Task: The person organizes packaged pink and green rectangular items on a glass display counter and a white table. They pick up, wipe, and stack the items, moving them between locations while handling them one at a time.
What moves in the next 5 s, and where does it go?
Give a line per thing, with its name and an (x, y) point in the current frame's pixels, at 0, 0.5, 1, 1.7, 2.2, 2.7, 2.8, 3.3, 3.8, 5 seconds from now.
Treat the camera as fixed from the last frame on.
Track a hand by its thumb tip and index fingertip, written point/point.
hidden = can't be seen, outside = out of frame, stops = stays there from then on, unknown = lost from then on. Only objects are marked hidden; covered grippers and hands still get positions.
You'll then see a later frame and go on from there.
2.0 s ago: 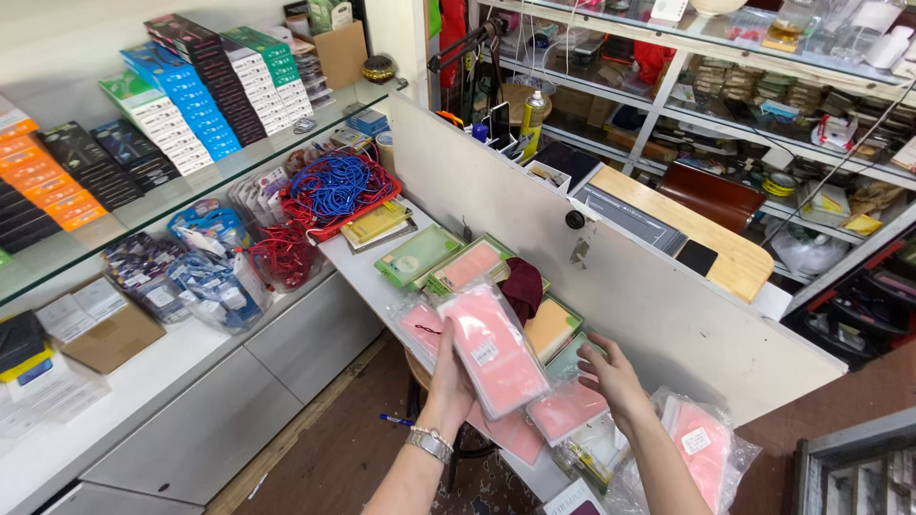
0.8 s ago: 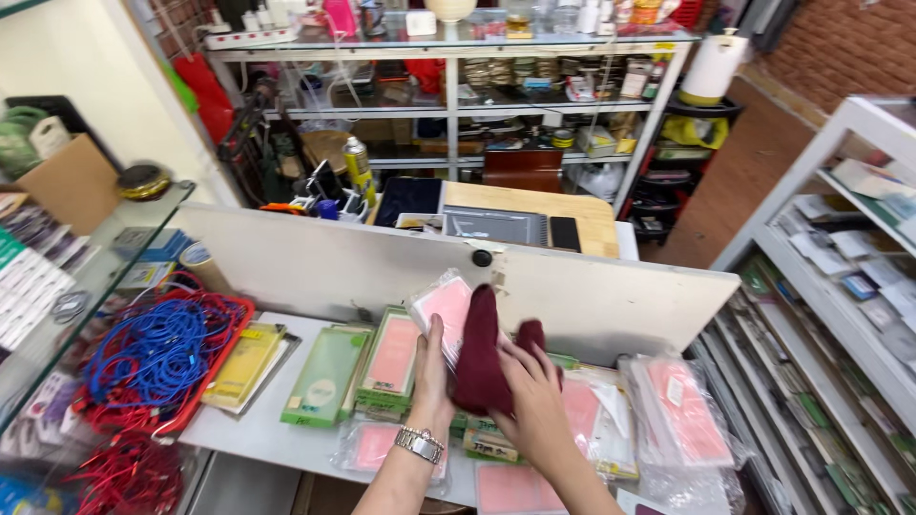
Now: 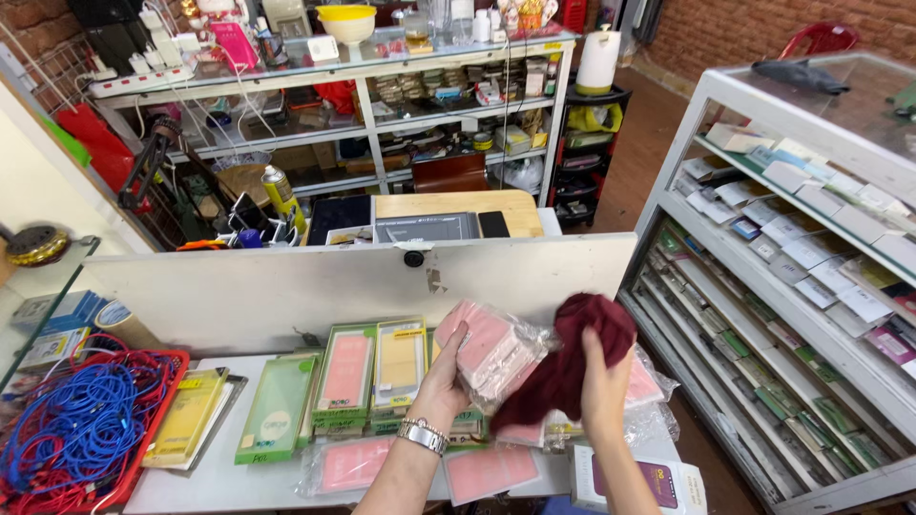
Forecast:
bagged stack of pink phone cases: (491, 352) (489, 352) (481, 361) (465, 366) (420, 390) (542, 397) (585, 402) outside outside hidden
maroon cloth: (575, 355) (588, 352) (550, 333) (508, 335) (496, 353) (470, 369) (470, 369) hidden hidden hidden
left hand: (464, 325)/(483, 330) (478, 333)/(495, 337) (497, 377)/(444, 323) (462, 393)/(444, 354) (431, 386)/(392, 348) (521, 343)/(529, 338) (561, 340)/(577, 347) outside outside outside
right hand: (586, 330)/(600, 310) (624, 336)/(590, 326) (547, 324)/(536, 332) (520, 307)/(523, 291) (488, 318)/(511, 308) (545, 353)/(555, 318) (600, 369)/(609, 339) outside outside unknown

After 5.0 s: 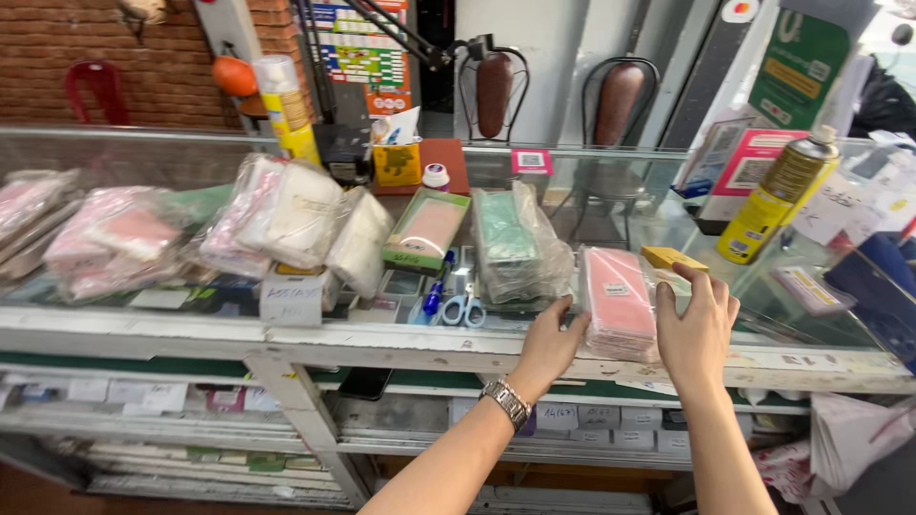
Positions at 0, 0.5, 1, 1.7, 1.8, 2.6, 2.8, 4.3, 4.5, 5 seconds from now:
bagged stack of pink phone cases: (618, 300) (561, 285) hidden hidden hidden hidden hidden hidden hidden hidden
bagged pink phone cases with barcode label: hidden hidden (119, 286) (119, 286) (119, 286) (61, 314) (15, 349) outside outside outside
wrapped block of pink phone cases: (79, 236) (79, 236) (79, 236) (79, 236) (79, 236) (60, 240) (82, 246) (119, 240) stops
left hand: (586, 315)/(568, 297) (374, 316)/(386, 312) (85, 375)/(110, 364) (35, 311)/(38, 311) (46, 294)/(31, 298) (2, 326)/(9, 324) outside outside outside outside
right hand: (661, 291)/(678, 271) (402, 317)/(400, 315) (141, 371)/(142, 370) (82, 318)/(94, 286) (76, 314)/(102, 276) (38, 293)/(46, 265) (54, 311)/(78, 305) outside outside outside

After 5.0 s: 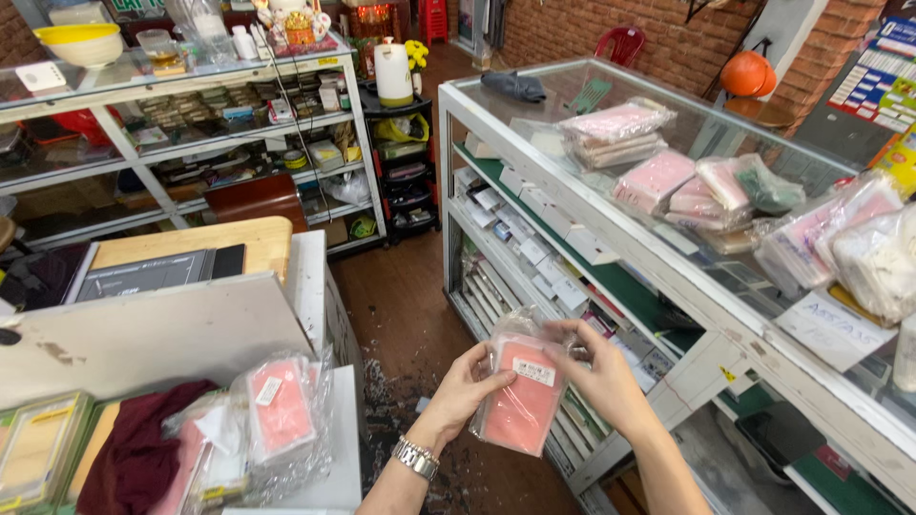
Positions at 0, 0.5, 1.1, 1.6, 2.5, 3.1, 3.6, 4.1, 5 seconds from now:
bagged pink phone cases with barcode label: (521, 389) (509, 413) (522, 428) (458, 410) (303, 455) (192, 509) outside (330, 487) (344, 514)
left hand: (514, 374)/(513, 351) (498, 338)/(503, 341) (500, 340)/(511, 334) (416, 353)/(425, 352) (243, 464)/(241, 452) (78, 513)/(114, 499) (146, 458)/(167, 458) (289, 431)/(299, 431) (335, 427)/(354, 427)
right hand: (548, 353)/(552, 326) (536, 360)/(539, 322) (533, 370)/(540, 340) (456, 356)/(446, 345) (318, 396)/(312, 395) (218, 455)/(212, 457) (198, 468)/(198, 456) (325, 442)/(325, 421) (341, 433)/(344, 426)

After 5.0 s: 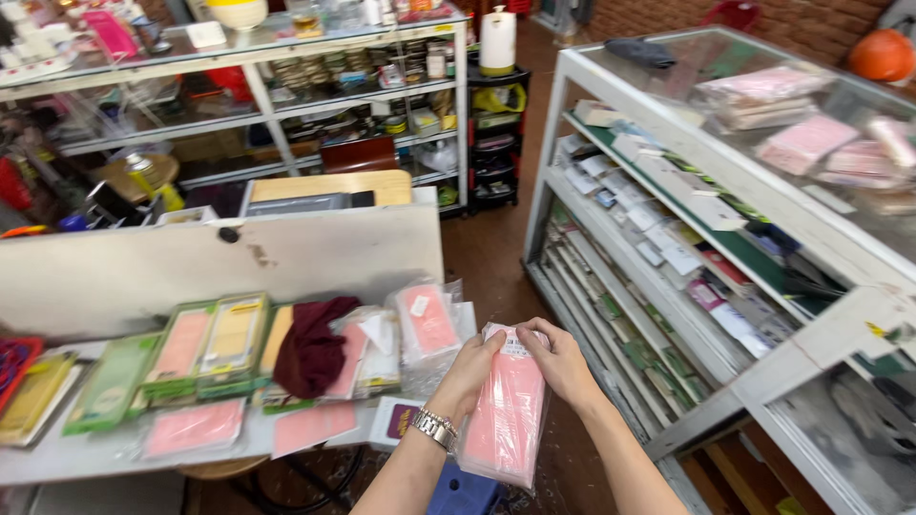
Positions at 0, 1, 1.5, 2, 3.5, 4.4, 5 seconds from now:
bagged pink phone cases with barcode label: (505, 406) outside outside outside hidden hidden hidden
left hand: (502, 333)/(511, 338) outside outside outside outside outside/(891, 201) (868, 185)/(857, 200)
right hand: (520, 331)/(516, 330) outside outside unknown

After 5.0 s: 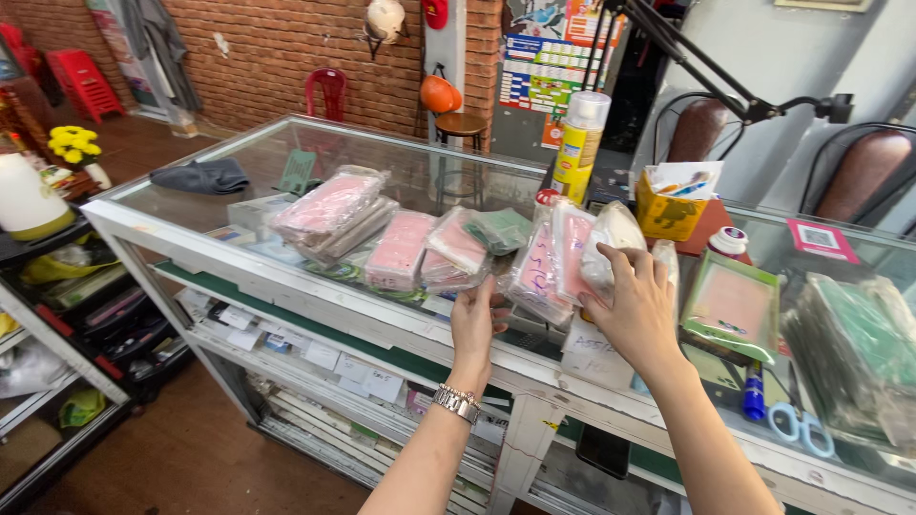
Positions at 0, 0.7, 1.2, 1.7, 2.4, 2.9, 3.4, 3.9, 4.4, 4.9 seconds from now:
bag of white phone cases: (613, 246) (623, 249) (629, 266) (629, 266) hidden hidden hidden hidden hidden hidden
stack of white-edged pink phone cases: (575, 252) (576, 235) (516, 284) (467, 387) outside outside outside outside outside hidden
clear plastic bag with purple writing: (575, 249) (576, 233) (516, 287) (465, 386) outside outside outside outside outside outside
left hand: (489, 282)/(490, 290) (510, 276)/(520, 293) (510, 281)/(516, 281) (418, 383)/(435, 377) outside outside outside outside unknown
right hand: (583, 298)/(600, 247) (559, 260)/(583, 246) (525, 319)/(532, 307) (493, 382)/(478, 354) outside outside outside outside outside outside

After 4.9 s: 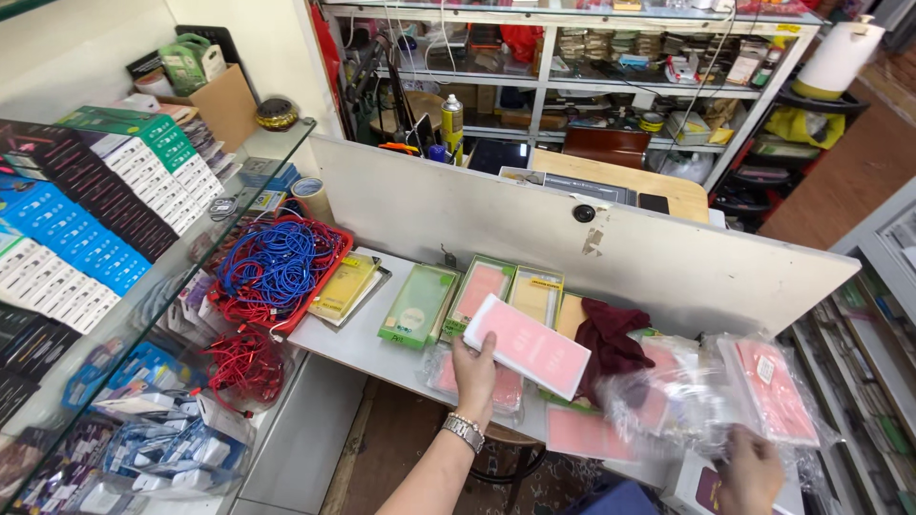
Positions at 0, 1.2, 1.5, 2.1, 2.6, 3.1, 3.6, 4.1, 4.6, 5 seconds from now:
stack of white-edged pink phone cases: (527, 346) (553, 408) (544, 456) (531, 382) (561, 390) (598, 435) (627, 505) outside outside outside
clear plastic bag with purple writing: (670, 408) (634, 333) stops
pink phone case in crumpled wrapper: (658, 379) (658, 379) (658, 379) (658, 379) (658, 379) (658, 379) (658, 379) (658, 379) (658, 346) (647, 336)
left hand: (493, 335)/(479, 328) (555, 393)/(556, 386) (553, 446)/(559, 447) (469, 326)/(480, 345) (451, 329)/(451, 339) (450, 313)/(450, 322) (545, 386)/(553, 391) (611, 437)/(629, 428) (618, 397)/(642, 379) (613, 379)/(621, 369)
right hand: (732, 421)/(738, 422) (571, 431)/(560, 416) (588, 435)/(584, 382) (536, 398)/(540, 381) (554, 402)/(551, 398) (588, 445)/(586, 440) outside/(623, 514) outside outside outside

